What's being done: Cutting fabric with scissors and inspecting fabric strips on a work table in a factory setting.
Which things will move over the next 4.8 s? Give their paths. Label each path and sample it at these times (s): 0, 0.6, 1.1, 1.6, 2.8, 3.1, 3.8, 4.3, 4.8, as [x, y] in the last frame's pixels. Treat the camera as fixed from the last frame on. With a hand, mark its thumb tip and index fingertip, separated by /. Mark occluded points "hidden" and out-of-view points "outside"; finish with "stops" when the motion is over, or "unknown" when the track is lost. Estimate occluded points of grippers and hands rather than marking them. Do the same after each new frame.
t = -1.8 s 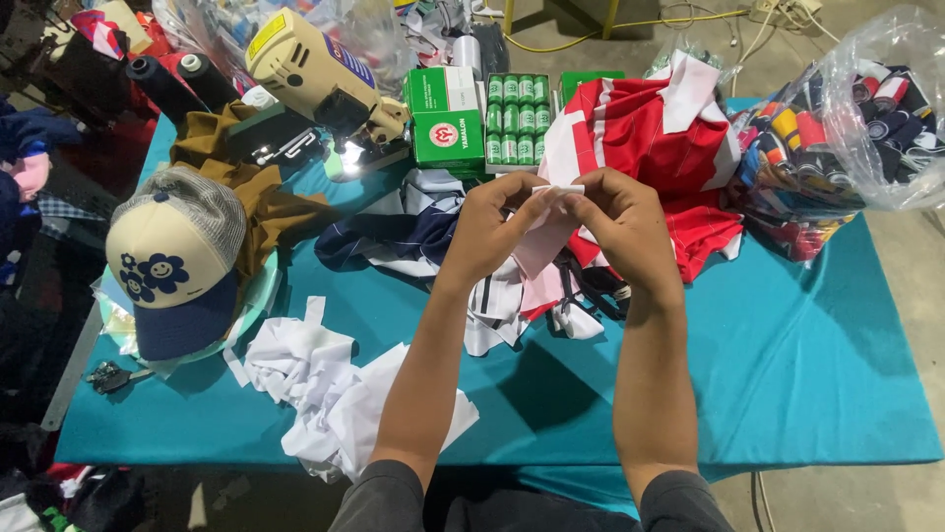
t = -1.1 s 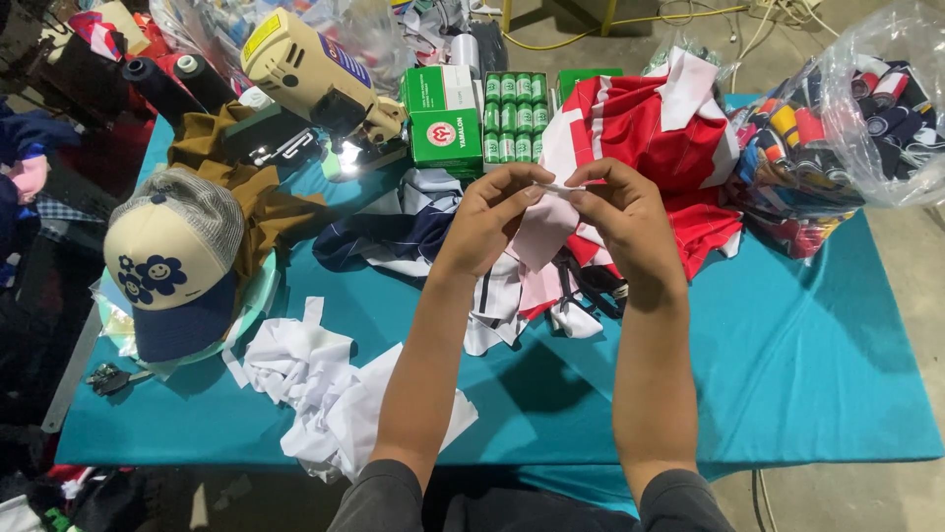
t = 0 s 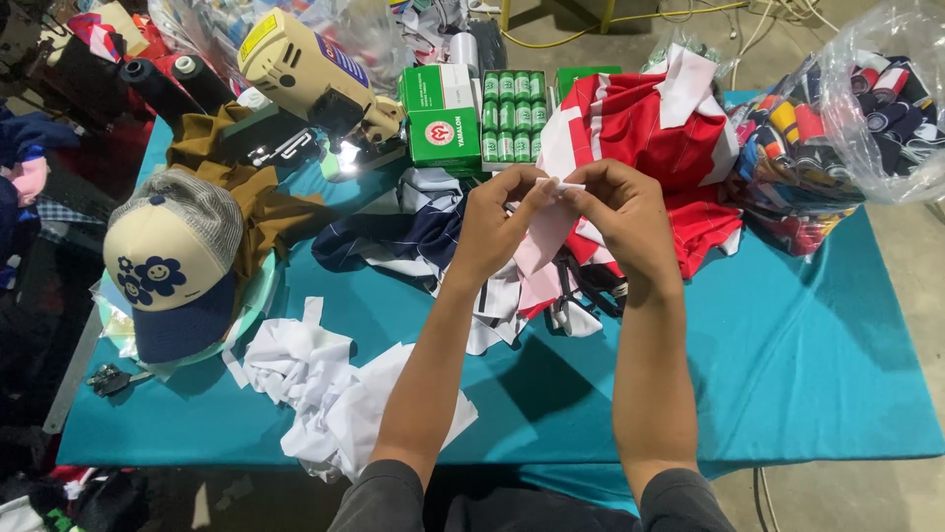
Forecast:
right hand: [566, 193]/[567, 179] [564, 189]/[558, 190] [569, 186]/[567, 174] [579, 191]/[577, 190] [566, 194]/[562, 181] [569, 198]/[568, 181] [565, 192]/[566, 181] [559, 192]/[565, 177] [580, 184]/[569, 157]

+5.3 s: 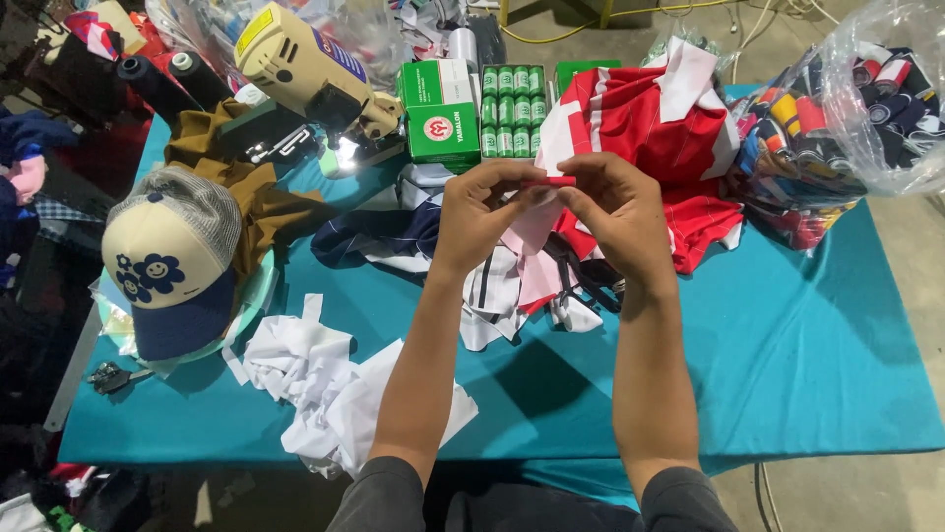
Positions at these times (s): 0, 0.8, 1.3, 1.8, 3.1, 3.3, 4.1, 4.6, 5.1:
right hand: [557, 191]/[559, 162] [555, 184]/[558, 165] [555, 183]/[560, 161] [564, 180]/[589, 111] [555, 183]/[553, 168] stops

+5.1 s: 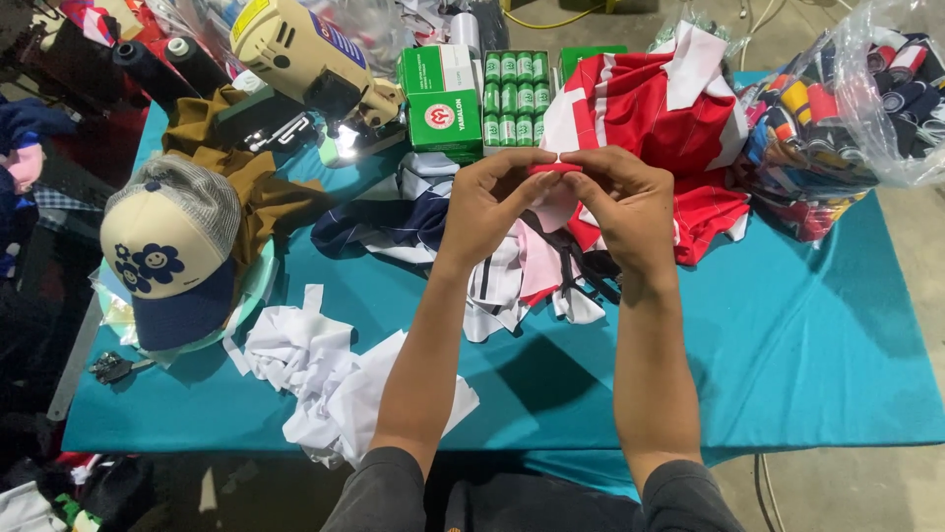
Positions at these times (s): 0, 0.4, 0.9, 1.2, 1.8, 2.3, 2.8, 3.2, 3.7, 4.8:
red and pink fabric strip: [554, 195] [554, 200] [552, 195] [567, 180] [668, 161] [630, 210] [543, 190] [495, 170] [526, 162] [469, 227]
left hand: [551, 181]/[554, 156] [554, 182]/[557, 156] [555, 186]/[555, 154] [569, 190]/[567, 131] [431, 146]/[431, 152] [561, 198]/[556, 144] [546, 182]/[537, 154] [373, 128]/[361, 112] [309, 136]/[301, 125] [302, 130]/[296, 130]
right hand: [563, 171]/[562, 153] [567, 171]/[564, 155] [573, 175]/[566, 152] [587, 157]/[587, 139] [909, 158]/[928, 146] [639, 184]/[645, 161] [530, 220]/[527, 198] [597, 202]/[604, 204] [720, 197]/[732, 201] [629, 285]/[644, 279]

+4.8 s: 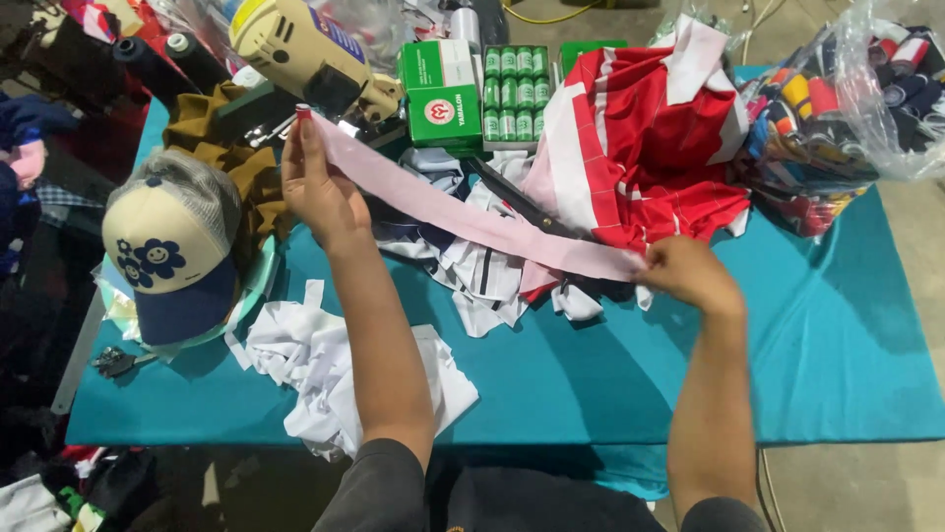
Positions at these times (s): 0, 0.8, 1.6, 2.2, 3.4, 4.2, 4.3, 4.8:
red and pink fabric strip: [470, 222] [535, 188] [540, 206] [557, 167] [563, 181] [567, 179] [568, 180] [579, 189]
left hand: [303, 125]/[297, 125] [361, 119]/[347, 110] [550, 186]/[556, 168] [569, 188]/[532, 85] [549, 170]/[566, 125] [560, 168]/[567, 143] [562, 173]/[567, 148] [568, 185]/[584, 159]
right hand: [630, 280]/[645, 274] [718, 153]/[748, 143] [558, 180]/[551, 169] [577, 160]/[575, 142] [589, 164]/[582, 149] [584, 169]/[593, 134] [580, 179]/[627, 91] [628, 168]/[607, 110]

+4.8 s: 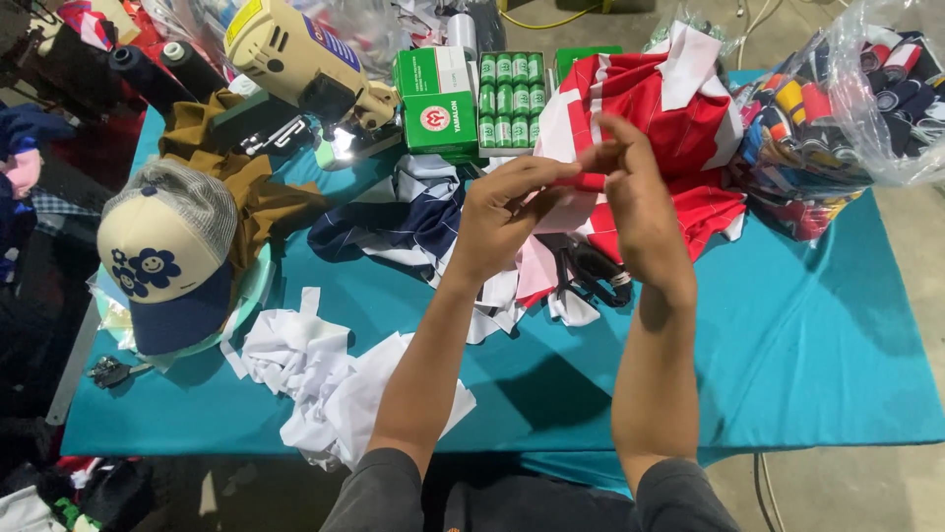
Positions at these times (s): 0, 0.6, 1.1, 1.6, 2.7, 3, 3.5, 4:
red and pink fabric strip: [571, 197] [568, 191] [569, 182] [562, 182] [559, 193] [562, 190] [565, 191] [604, 174]
left hand: [561, 192]/[576, 167] [564, 193]/[567, 161] [557, 181]/[530, 112] [555, 181]/[553, 144] [556, 190]/[557, 153] [557, 193]/[556, 155] [560, 199]/[567, 162] [608, 232]/[605, 180]
right hand: [619, 177]/[598, 117] [591, 192]/[627, 96] [583, 170]/[581, 152] [575, 175]/[581, 151] [569, 178]/[563, 157] [574, 181]/[573, 150] [561, 202]/[569, 113] [601, 162]/[606, 138]

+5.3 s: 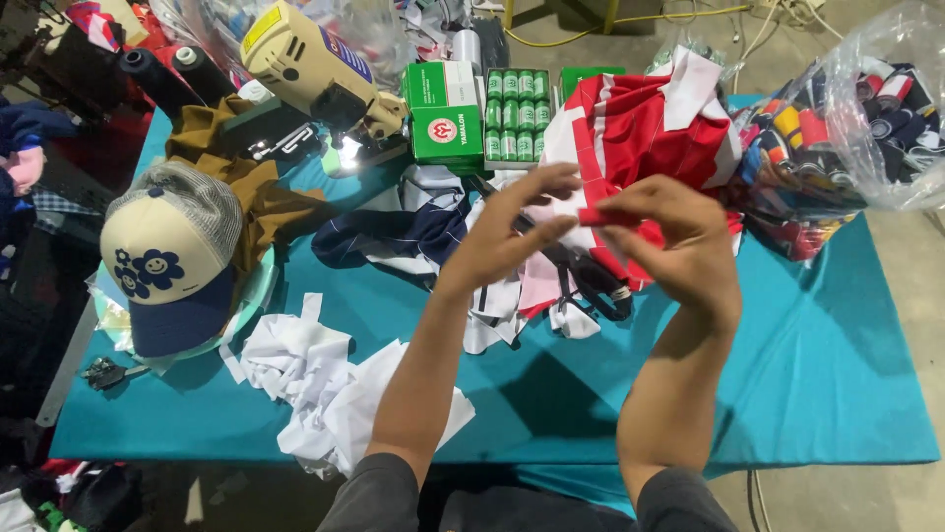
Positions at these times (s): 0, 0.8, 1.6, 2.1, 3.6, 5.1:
red and pink fabric strip: [602, 222] [546, 179] [512, 174] [454, 153] [578, 190] [568, 189]
left hand: [579, 227]/[583, 169] [539, 166]/[529, 139] [338, 142]/[319, 137] [475, 152]/[462, 131] [598, 232]/[553, 127] [561, 192]/[563, 164]
right hand: [596, 232]/[600, 202] [562, 218]/[554, 208] [671, 195]/[680, 207] [669, 169]/[680, 152] [593, 166]/[583, 156] [590, 192]/[607, 121]

